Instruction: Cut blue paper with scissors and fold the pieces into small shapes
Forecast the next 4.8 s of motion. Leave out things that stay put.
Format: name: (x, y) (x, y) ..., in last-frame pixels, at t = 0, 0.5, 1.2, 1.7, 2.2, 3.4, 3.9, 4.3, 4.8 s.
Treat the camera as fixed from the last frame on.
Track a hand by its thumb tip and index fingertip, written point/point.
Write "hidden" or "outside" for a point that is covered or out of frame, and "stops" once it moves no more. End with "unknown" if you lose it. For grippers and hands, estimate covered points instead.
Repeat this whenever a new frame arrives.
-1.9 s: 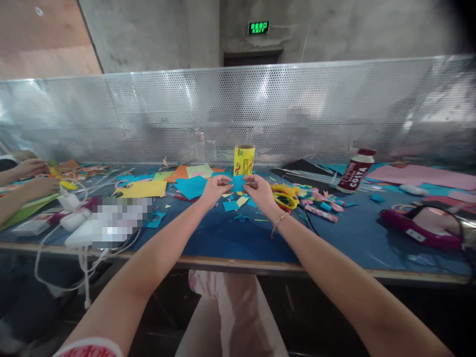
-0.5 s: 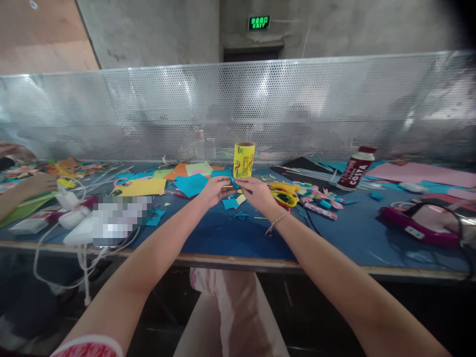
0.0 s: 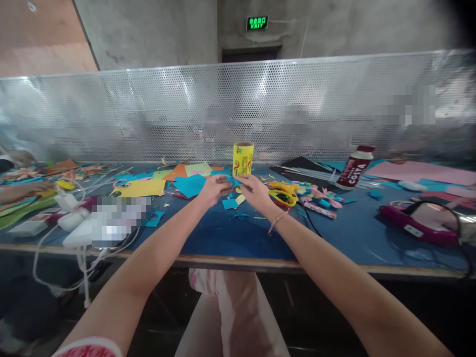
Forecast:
left hand: (235, 184)/(230, 178) (236, 182)/(229, 180) (237, 185)/(230, 181) (239, 182)/(235, 184) (237, 180)/(234, 185) (237, 180)/(234, 185) (223, 173)/(219, 178) (232, 179)/(229, 184) (232, 180)/(226, 186)
right hand: (241, 186)/(231, 180) (237, 182)/(236, 182) (237, 183)/(236, 183) (238, 184)/(238, 186) (237, 184)/(236, 186) (236, 185)/(236, 187) (240, 182)/(239, 179) (237, 183)/(238, 190) (233, 192)/(229, 183)

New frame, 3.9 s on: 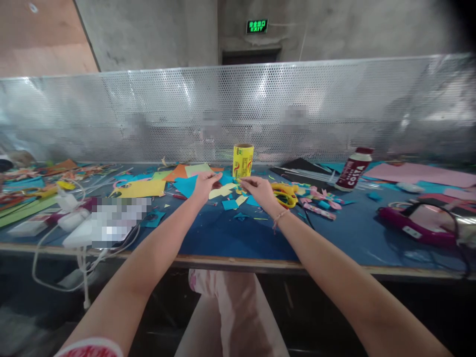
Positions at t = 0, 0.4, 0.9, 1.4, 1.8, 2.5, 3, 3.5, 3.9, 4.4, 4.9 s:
small blue paper piece: (227, 179) (232, 187) (233, 188) (237, 186) (236, 189) (237, 189) (236, 189) (239, 186) stops
left hand: (223, 174)/(219, 179) (232, 180)/(229, 184) (232, 181)/(226, 187) (238, 187)/(228, 189) (234, 190)/(234, 190) (233, 189)/(236, 185) (233, 189)/(234, 187) (230, 189)/(236, 187) (236, 185)/(236, 184) (237, 186)/(234, 180) (240, 186)/(233, 180)
right hand: (240, 183)/(239, 180) (237, 184)/(239, 191) (233, 193)/(230, 184) (241, 185)/(241, 192) (237, 188)/(236, 183) (243, 186)/(241, 183) (236, 184)/(237, 186) (234, 188)/(237, 184) (236, 188)/(239, 183) stops

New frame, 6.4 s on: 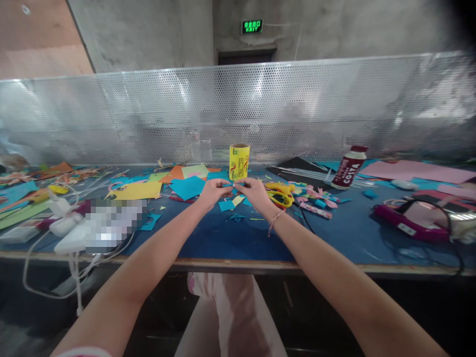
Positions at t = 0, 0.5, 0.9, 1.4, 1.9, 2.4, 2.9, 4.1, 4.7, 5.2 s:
small blue paper piece: (231, 185) (233, 187) (231, 186) (232, 187) (232, 188) (229, 183) (222, 179) stops
red and yellow handled scissors: (274, 197) (274, 197) (274, 197) (274, 197) (274, 197) (274, 197) (266, 200) (240, 198) (237, 196) (236, 195)
left hand: (234, 188)/(231, 185) (233, 182)/(232, 186) (229, 178)/(228, 186) (232, 181)/(230, 188) (232, 181)/(229, 189) (228, 181)/(224, 182) (220, 178)/(219, 177) stops
right hand: (232, 185)/(233, 185) (234, 184)/(234, 184) (235, 183)/(234, 183) (234, 182)/(236, 185) (232, 184)/(234, 185) (250, 180)/(246, 177) (262, 200)/(265, 190) (231, 192)/(236, 194) stops

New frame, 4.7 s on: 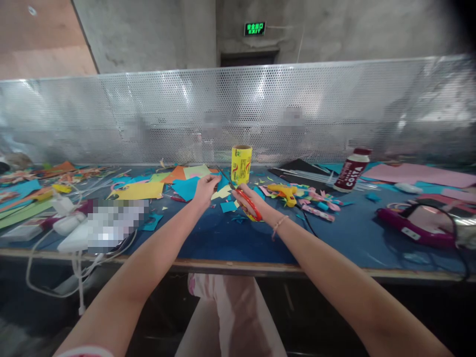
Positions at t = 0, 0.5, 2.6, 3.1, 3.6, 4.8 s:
red and yellow handled scissors: (240, 197) (239, 196) (254, 209) stops
left hand: (222, 176)/(220, 181) (222, 176)/(219, 181) (219, 181)/(219, 181) (217, 182)/(218, 181) (218, 182)/(218, 181) (228, 186)/(227, 186)

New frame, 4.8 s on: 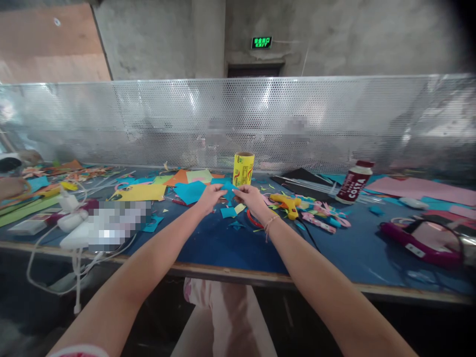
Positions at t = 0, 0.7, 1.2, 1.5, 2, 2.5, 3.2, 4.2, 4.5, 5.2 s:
left hand: (229, 192)/(228, 192) (228, 190)/(225, 186) (227, 189)/(225, 186) (225, 187)/(222, 185) (221, 188)/(219, 185) (222, 184)/(219, 186) (223, 184)/(222, 185) (229, 186)/(227, 185) stops

